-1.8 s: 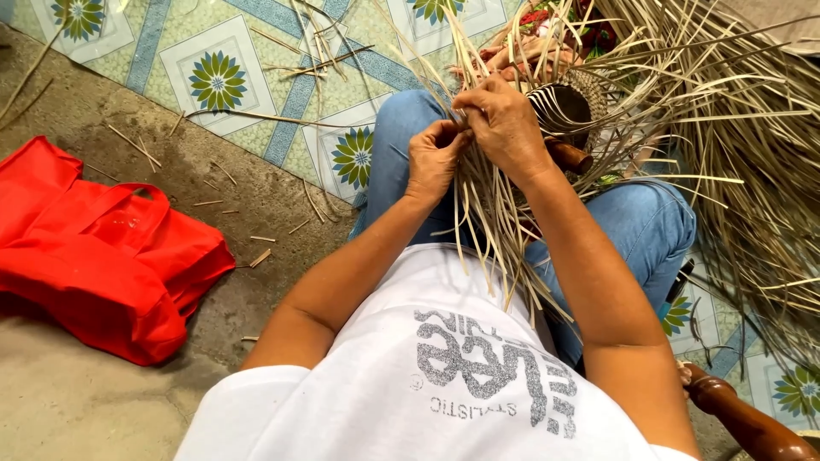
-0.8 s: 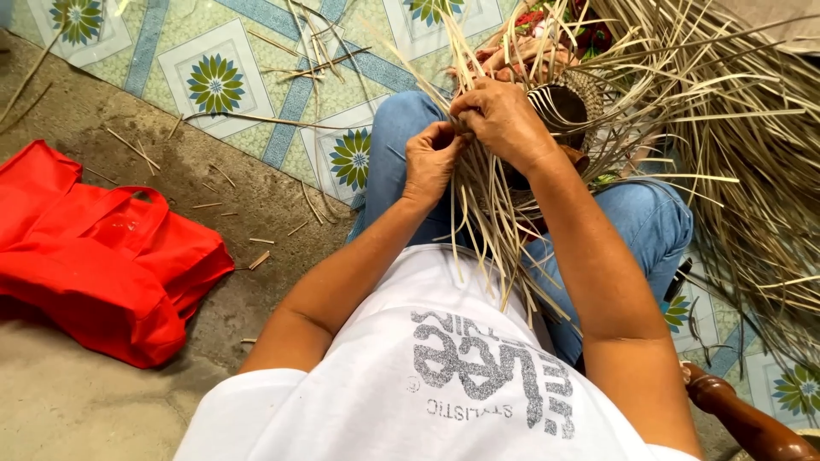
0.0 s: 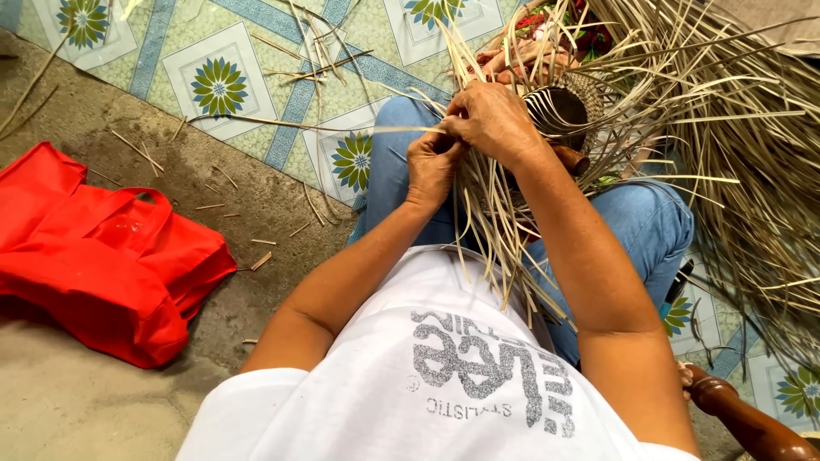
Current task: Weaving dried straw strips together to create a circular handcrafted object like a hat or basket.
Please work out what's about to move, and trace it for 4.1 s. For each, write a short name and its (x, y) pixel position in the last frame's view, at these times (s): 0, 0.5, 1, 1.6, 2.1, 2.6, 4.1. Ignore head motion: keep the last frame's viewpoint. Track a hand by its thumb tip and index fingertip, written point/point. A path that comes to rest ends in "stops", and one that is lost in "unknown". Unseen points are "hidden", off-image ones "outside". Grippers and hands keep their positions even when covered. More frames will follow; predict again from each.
left hand: (465, 142)/(463, 136) (465, 137)/(466, 131) (464, 132)/(466, 138) (450, 80)/(454, 89) (469, 90)/(477, 81) (514, 149)/(509, 94) (493, 140)/(466, 126)
right hand: (448, 124)/(451, 121) (464, 121)/(462, 120) (468, 120)/(466, 125) (444, 101)/(443, 98) outside/(473, 5) (798, 311)/(783, 311) (515, 178)/(523, 171)

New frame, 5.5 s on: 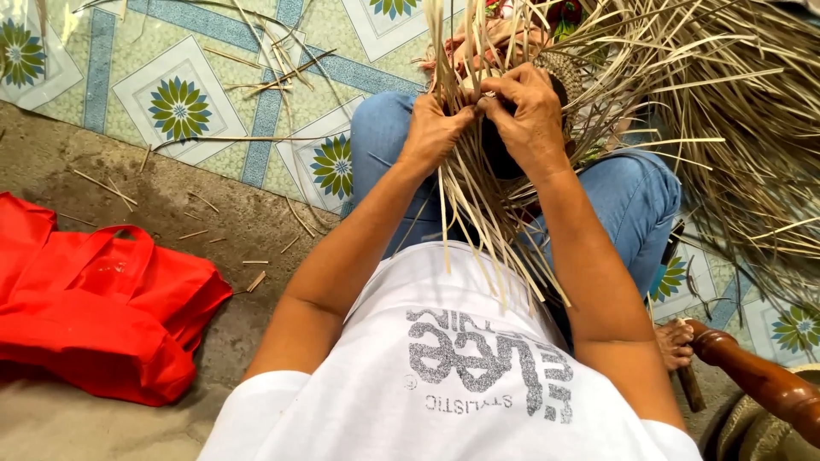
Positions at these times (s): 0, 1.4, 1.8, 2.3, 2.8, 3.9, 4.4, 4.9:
partly woven straw hat with loose strands: (520, 128) (513, 122) (506, 124) (499, 124) (504, 125) stops
left hand: (479, 108)/(481, 102) (422, 138)/(432, 130) (420, 140)/(429, 133) (415, 133)/(426, 132) (425, 132)/(433, 135) (438, 130)/(440, 127) (440, 135)/(442, 126) (435, 121)/(437, 131)
right hand: (484, 101)/(481, 87) (503, 139)/(480, 115) (440, 138)/(427, 128) (420, 121)/(418, 111) (438, 138)/(430, 130) (423, 85)/(424, 79) (444, 111)/(439, 103) (447, 143)/(437, 140)

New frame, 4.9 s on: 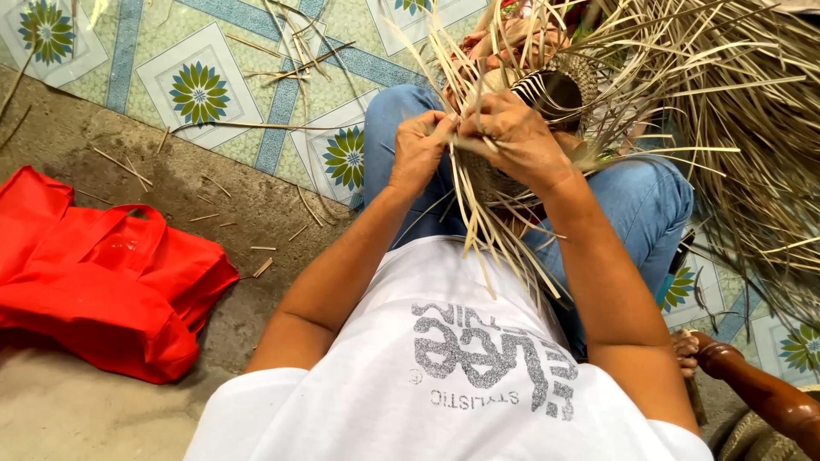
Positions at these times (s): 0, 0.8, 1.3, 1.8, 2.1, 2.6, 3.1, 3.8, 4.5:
left hand: (458, 120)/(459, 130) (458, 122)/(461, 114) (465, 114)/(467, 126) (465, 118)/(467, 123) (464, 118)/(466, 122) (464, 120)/(466, 122) (468, 119)/(470, 125) (467, 123)/(462, 112) (472, 118)/(469, 131)
right hand: (469, 142)/(460, 139) (465, 117)/(466, 103) (473, 128)/(465, 119) (498, 110)/(497, 97) (482, 147)/(482, 133) (573, 121)/(566, 131) (479, 143)/(477, 138) (512, 116)/(509, 89) (476, 110)/(486, 105)

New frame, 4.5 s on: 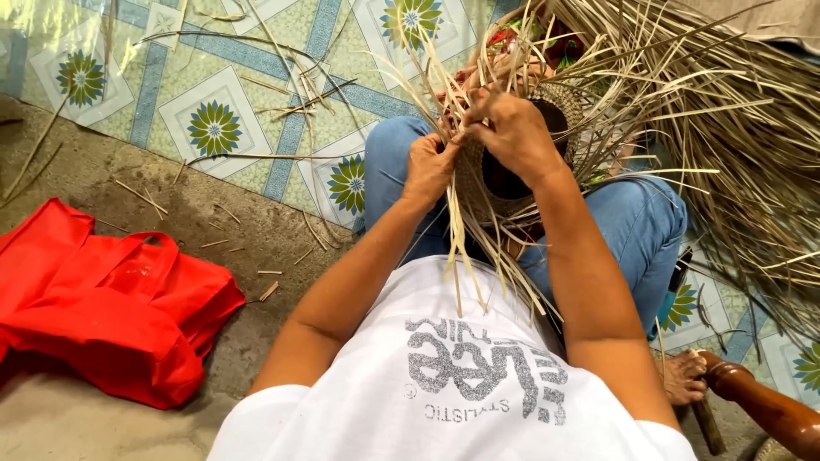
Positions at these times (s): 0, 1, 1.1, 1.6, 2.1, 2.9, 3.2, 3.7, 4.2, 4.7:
partly woven straw hat with loose strands: (520, 149) (524, 158) (525, 161) (526, 163) (526, 163) (528, 161) (528, 158) (534, 162) (535, 160) (537, 155)
left hand: (466, 138)/(464, 150) (471, 145)/(473, 150) (471, 147)/(475, 143) (474, 147)/(470, 157) (473, 150)/(477, 147) (482, 145)/(487, 135) (475, 141)/(477, 139) (485, 142)/(485, 149) (490, 136)/(490, 136) (487, 141)/(488, 141)
right hand: (470, 130)/(479, 125) (467, 119)/(477, 117) (475, 135)/(485, 131) (486, 138)/(489, 134) (487, 131)/(489, 122) (490, 131)/(496, 135) (492, 137)/(495, 131) (489, 105)/(487, 102) (505, 116)/(502, 108) (523, 155)/(517, 151)

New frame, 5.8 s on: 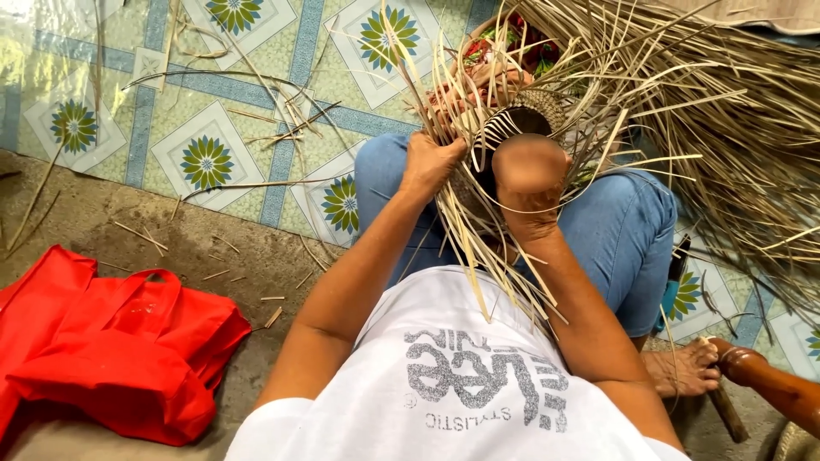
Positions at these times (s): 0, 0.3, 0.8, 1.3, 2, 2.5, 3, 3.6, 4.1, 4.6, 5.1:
partly woven straw hat with loose strands: (509, 158) (510, 158) (507, 159) (506, 159) (506, 158) (507, 157) (506, 156) (503, 159) (510, 152) (507, 149) (493, 149)
left hand: (461, 150)/(463, 148) (460, 150)/(462, 148) (459, 150)/(459, 147) (461, 148)/(458, 149) (464, 146)/(462, 150) (464, 144)/(460, 150) (457, 144)/(456, 141) (460, 143)/(453, 143) (476, 156)/(456, 138) (480, 167)/(454, 154) (459, 179)/(442, 169)
right hand: (506, 152)/(508, 153) (519, 144)/(518, 150) (498, 156)/(500, 152) (506, 154)/(505, 156) (485, 116)/(479, 115) (458, 103)/(452, 102) (476, 128)/(473, 132) (483, 226)/(483, 246) (491, 147)/(479, 146) (544, 138)/(546, 149) (521, 147)/(522, 149)

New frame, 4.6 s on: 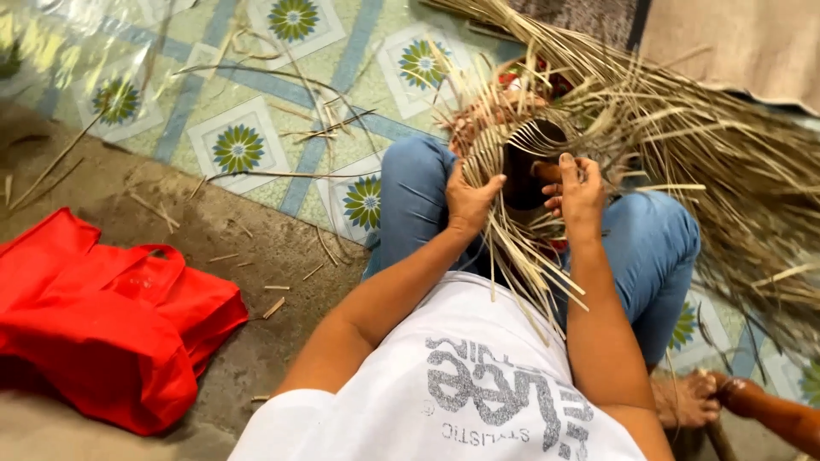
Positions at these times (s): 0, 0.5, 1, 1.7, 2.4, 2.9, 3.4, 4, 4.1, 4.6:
partly woven straw hat with loose strands: (529, 164) (517, 162) (511, 157) (542, 151) (538, 156) (536, 155) (538, 159) (538, 166) stops
left hand: (502, 177)/(479, 162) (482, 185)/(467, 174) (478, 181)/(457, 169) (486, 130)/(489, 135) (483, 136)/(487, 137) (480, 136)/(485, 139) (475, 143)/(483, 148) (506, 150)/(495, 152) (506, 152)/(496, 151) (502, 154)/(501, 147)
right hand: (565, 157)/(565, 169) (542, 164)/(542, 166) (536, 155)/(545, 158) (498, 195)/(503, 190) (511, 187)/(526, 187) (525, 158)/(522, 134) (506, 125)/(494, 119) (517, 240)/(508, 231) (525, 222)/(520, 217) (508, 149)/(508, 144)

